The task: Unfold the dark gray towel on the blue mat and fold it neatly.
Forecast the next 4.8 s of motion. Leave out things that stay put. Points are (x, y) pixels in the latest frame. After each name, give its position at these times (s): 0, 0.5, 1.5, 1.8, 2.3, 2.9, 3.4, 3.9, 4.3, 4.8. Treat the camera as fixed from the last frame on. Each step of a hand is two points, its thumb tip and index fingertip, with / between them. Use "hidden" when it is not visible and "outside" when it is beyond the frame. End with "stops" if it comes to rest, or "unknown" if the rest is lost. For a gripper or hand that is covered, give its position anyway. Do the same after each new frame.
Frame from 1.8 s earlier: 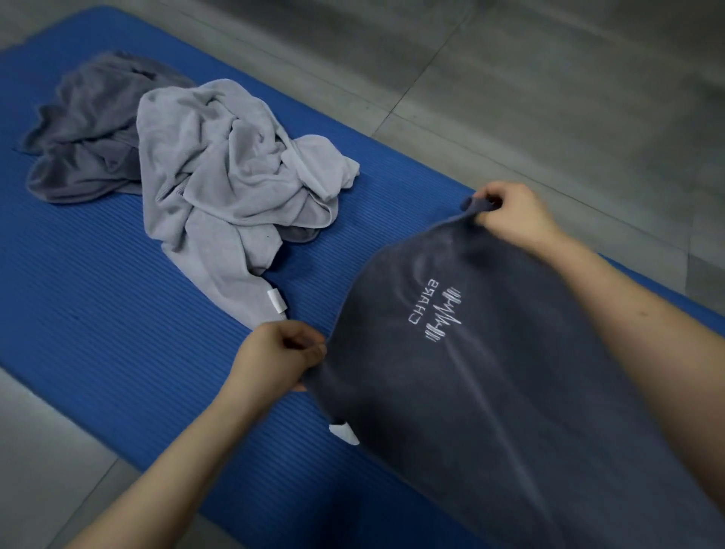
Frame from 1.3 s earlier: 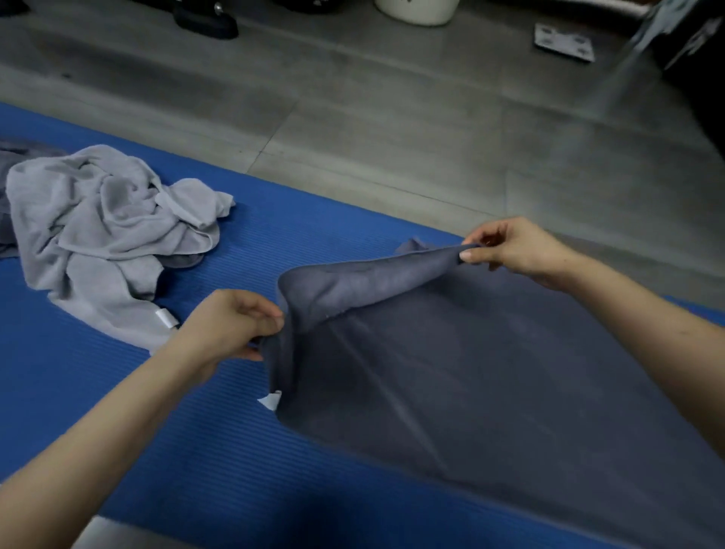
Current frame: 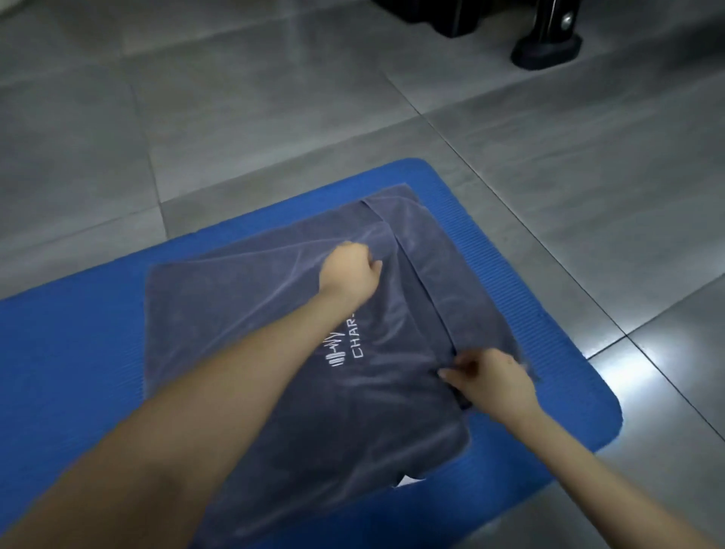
dark gray towel with white logo: (334, 357) (338, 344) (336, 335) (339, 327) (337, 336) (317, 349) (268, 364) (271, 369) (276, 369) (260, 372)
left hand: (375, 258)/(364, 268) (381, 242)/(378, 241) (361, 311)/(360, 301) (359, 425)/(345, 416) (344, 488)/(353, 486) (282, 491)/(299, 466) (198, 480)/(205, 479) (228, 452)/(217, 457) (243, 461)/(240, 461) (230, 468)/(222, 463)
right hand: (439, 368)/(457, 381) (441, 372)/(449, 377) (525, 345)/(523, 334) (525, 356)/(537, 357) (544, 366)/(550, 382) (471, 336)/(481, 335) (250, 495)/(246, 481) (208, 321)/(233, 308) (236, 317)/(238, 310) (212, 302)/(218, 294)

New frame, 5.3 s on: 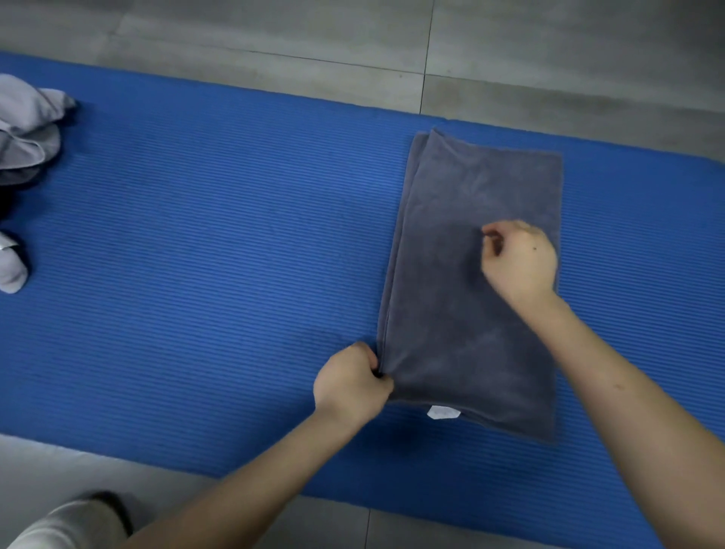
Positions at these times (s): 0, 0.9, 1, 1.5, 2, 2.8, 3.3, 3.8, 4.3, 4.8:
dark gray towel with white logo: (470, 283) (368, 266) (378, 280) (407, 369) (410, 325) (421, 313) (439, 259) (458, 276) (469, 250) (447, 182)
left hand: (387, 371)/(376, 371) (285, 387)/(321, 355) (271, 384)/(313, 362) (241, 393)/(245, 406) (286, 247)/(287, 248) (412, 352)/(412, 324) (481, 225)/(454, 220) (498, 205)/(467, 181) (470, 179)/(462, 108) (425, 181)/(437, 111)
right hand: (493, 238)/(486, 228) (491, 288)/(479, 281) (506, 323)/(490, 317) (553, 458)/(534, 460) (546, 312)/(549, 309) (469, 334)/(460, 328) (529, 279)/(509, 302) (541, 241)/(538, 245) (524, 213)/(564, 181) (465, 195)/(493, 108)

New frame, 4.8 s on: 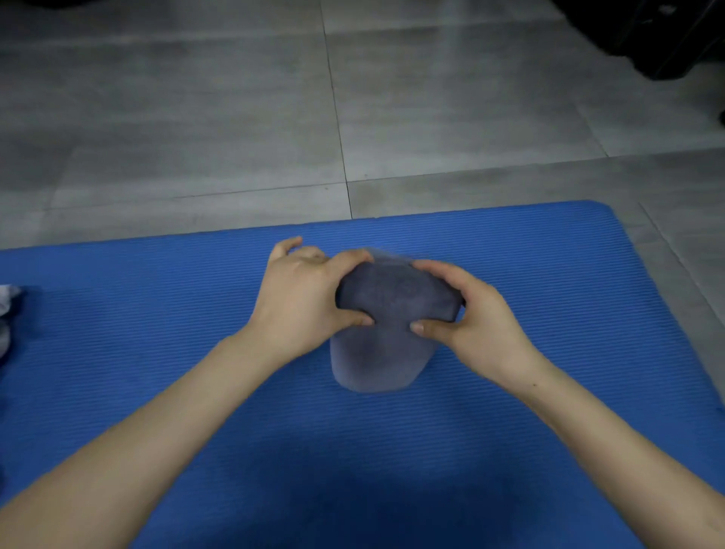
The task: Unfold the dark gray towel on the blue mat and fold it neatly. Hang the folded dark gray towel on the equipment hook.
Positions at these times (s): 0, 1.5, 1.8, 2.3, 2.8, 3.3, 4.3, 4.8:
dark gray towel with white logo: (390, 319) hidden hidden hidden outside hidden hidden hidden

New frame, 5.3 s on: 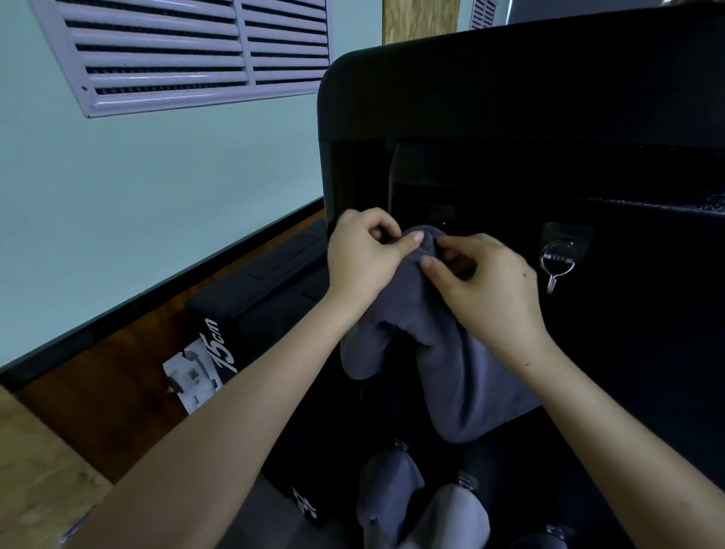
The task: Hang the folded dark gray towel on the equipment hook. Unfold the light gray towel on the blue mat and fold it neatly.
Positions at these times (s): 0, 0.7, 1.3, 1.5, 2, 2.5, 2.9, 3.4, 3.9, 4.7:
dark gray towel with white logo: (436, 328) (420, 333) (454, 353) (454, 353) hidden hidden hidden hidden hidden hidden
left hand: (421, 231)/(403, 238) (399, 261)/(408, 246) (350, 319)/(382, 333) (282, 523)/(321, 531) unknown
right hand: (426, 253)/(435, 234) (435, 286)/(436, 257) (474, 370)/(457, 371) outside unknown

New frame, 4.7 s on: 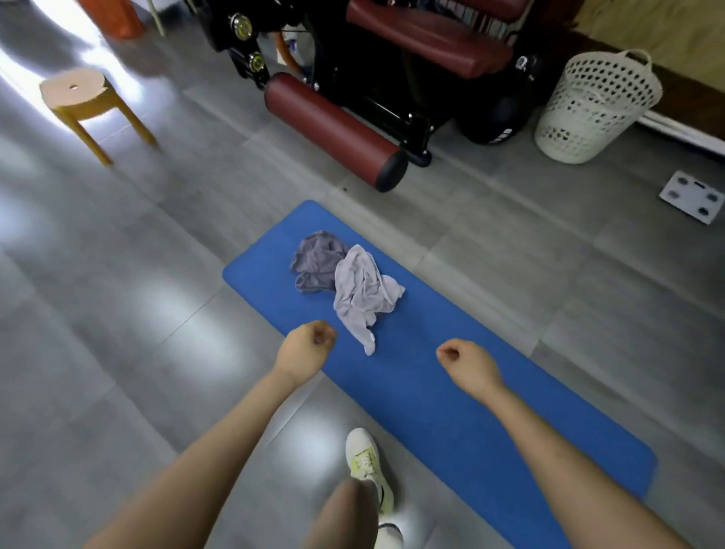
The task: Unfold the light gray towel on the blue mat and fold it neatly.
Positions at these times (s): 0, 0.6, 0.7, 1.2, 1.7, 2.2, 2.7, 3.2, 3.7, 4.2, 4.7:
light gray towel: (362, 291) (362, 291) (362, 291) (355, 290) (369, 302) (436, 357) (503, 443) (448, 414) (448, 412) (470, 390) (479, 386)
left hand: (329, 334)/(334, 339) (363, 319)/(363, 317) (371, 322)/(371, 319) (385, 303)/(386, 299) (415, 313)/(413, 312) (493, 366)/(493, 363) (592, 471)/(592, 467) (474, 400)/(474, 393) (470, 376)/(471, 377) (465, 352)/(464, 348) (403, 362)/(406, 356)
right hand: (442, 350)/(437, 354) (434, 351)/(432, 349) (433, 349)/(431, 347) (423, 340)/(423, 337) (424, 343)/(434, 333) (472, 371)/(477, 366) (580, 473)/(580, 473) (542, 451)/(550, 446) (540, 443)/(542, 443) (515, 400)/(517, 394) (442, 355)/(445, 348)

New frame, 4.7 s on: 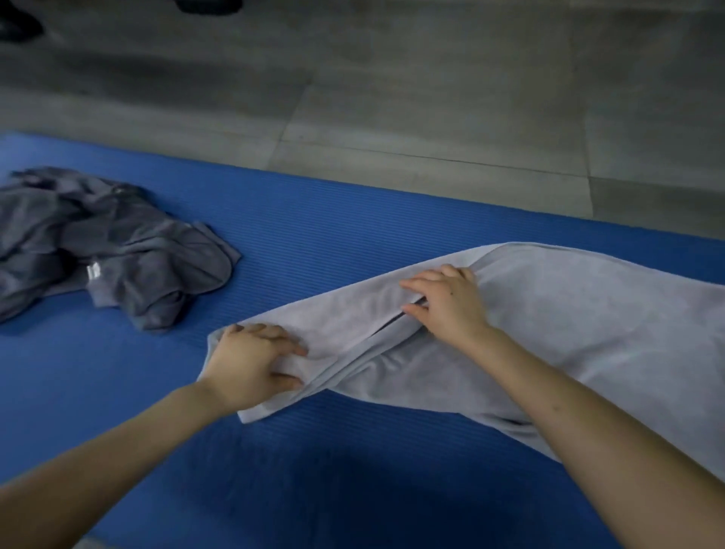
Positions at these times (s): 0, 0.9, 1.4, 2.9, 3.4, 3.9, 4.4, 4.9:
light gray towel: (521, 334) (448, 308) (458, 332) (567, 407) (564, 427) (561, 405) (582, 374) (649, 397)
left hand: (304, 373)/(309, 353) (219, 317)/(218, 328) (179, 362)/(176, 373) (650, 440)/(650, 431) (626, 438)/(633, 408) (694, 417)/(661, 370) (680, 353)/(662, 312) (693, 525)/(657, 506)
right hand: (401, 302)/(400, 284) (396, 367)/(406, 358) (449, 404)/(435, 400) outside outside outside outside outside

